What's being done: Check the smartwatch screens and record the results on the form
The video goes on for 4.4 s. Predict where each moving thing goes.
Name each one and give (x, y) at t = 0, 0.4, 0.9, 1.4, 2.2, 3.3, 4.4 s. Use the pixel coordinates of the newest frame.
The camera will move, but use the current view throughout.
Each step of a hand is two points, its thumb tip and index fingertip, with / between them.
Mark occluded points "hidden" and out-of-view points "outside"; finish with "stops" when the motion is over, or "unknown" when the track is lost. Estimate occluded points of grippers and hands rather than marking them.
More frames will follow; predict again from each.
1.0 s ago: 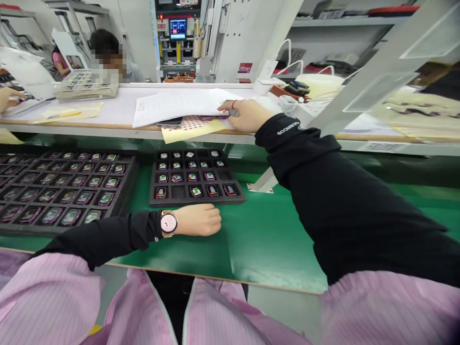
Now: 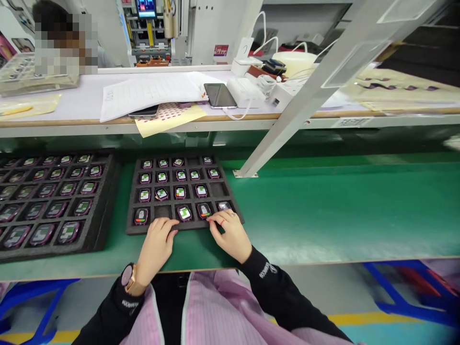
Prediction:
small black foam tray of smartwatches: (182, 193) (182, 208) stops
purple smartwatch: (162, 194) (162, 194) (163, 209) (165, 214) (130, 226) (169, 225) (173, 207)
purple smartwatch: (185, 213) (185, 213) (185, 213) (185, 213) (185, 213) (185, 213) (193, 205)
left hand: (174, 229)/(179, 223) (161, 230)/(162, 221) (164, 213)/(158, 208) (167, 219)/(168, 210) (134, 234)/(140, 218) (168, 237)/(171, 214) (179, 212)/(176, 198)
right hand: (212, 219)/(208, 223) (202, 228)/(198, 232) (217, 217)/(210, 218) (170, 222)/(168, 214) (133, 229)/(140, 222) (185, 225)/(181, 220) (187, 207)/(188, 198)

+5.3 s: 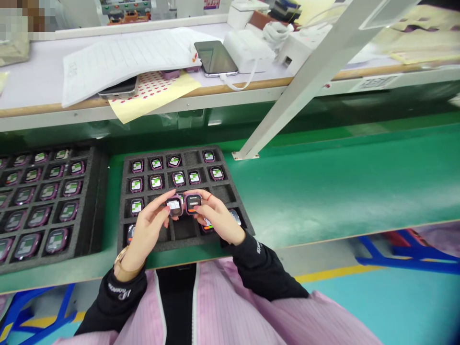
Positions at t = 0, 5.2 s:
purple smartwatch: (174, 205) (126, 147)
purple smartwatch: (193, 202) (177, 138)
left hand: (171, 206)/(174, 191) (142, 162)/(119, 117)
right hand: (191, 208)/(184, 195) (176, 153)/(168, 124)

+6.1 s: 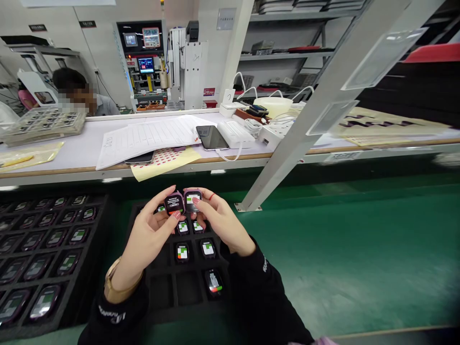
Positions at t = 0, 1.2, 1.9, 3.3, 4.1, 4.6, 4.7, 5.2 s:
purple smartwatch: (174, 203) (169, 205) (166, 205) (167, 205) (162, 221) (144, 262) (146, 265) (164, 295)
purple smartwatch: (193, 200) (190, 203) (185, 204) (187, 203) (193, 212) (196, 286) (195, 289) (185, 289)
left hand: (180, 210)/(174, 187) (181, 213)/(170, 186) (180, 212)/(168, 185) (177, 209)/(171, 188) (174, 224)/(165, 198) (156, 255)/(155, 239) (158, 263)/(155, 241) (167, 304)/(170, 277)
right hand: (189, 198)/(183, 192) (194, 194)/(181, 192) (183, 214)/(177, 192) (185, 211)/(180, 192) (189, 227)/(187, 191) (198, 300)/(187, 266) (199, 302)/(187, 267) (191, 300)/(180, 268)

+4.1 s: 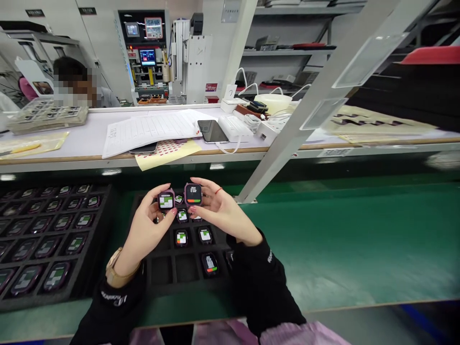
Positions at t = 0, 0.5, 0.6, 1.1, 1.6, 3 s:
purple smartwatch: (166, 200) (149, 237) (150, 241) (165, 270) stops
purple smartwatch: (193, 194) (194, 264) (193, 267) (184, 267) stops
purple smartwatch: hidden hidden hidden (142, 241) (142, 241) (158, 202)
purple smartwatch: (205, 235) (205, 235) (205, 235) (205, 235) (205, 235) (196, 200)
left hand: (175, 208)/(167, 185) (158, 237)/(156, 224) (159, 244)/(157, 226) (166, 281)/(170, 259) (163, 281)/(169, 259) (165, 213)/(158, 190)
right hand: (189, 208)/(188, 178) (195, 276)/(186, 249) (196, 278)/(186, 250) (188, 277)/(179, 251) (212, 229)/(208, 231) (202, 193)/(194, 193)

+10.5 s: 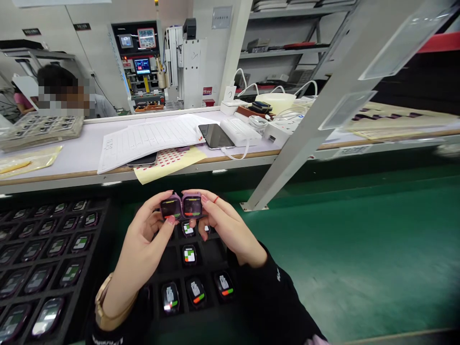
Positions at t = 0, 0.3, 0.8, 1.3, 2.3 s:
right hand: (198, 195)/(181, 194) (196, 199)/(182, 191) (187, 214)/(180, 189) (187, 214)/(182, 191) (185, 222)/(184, 187)

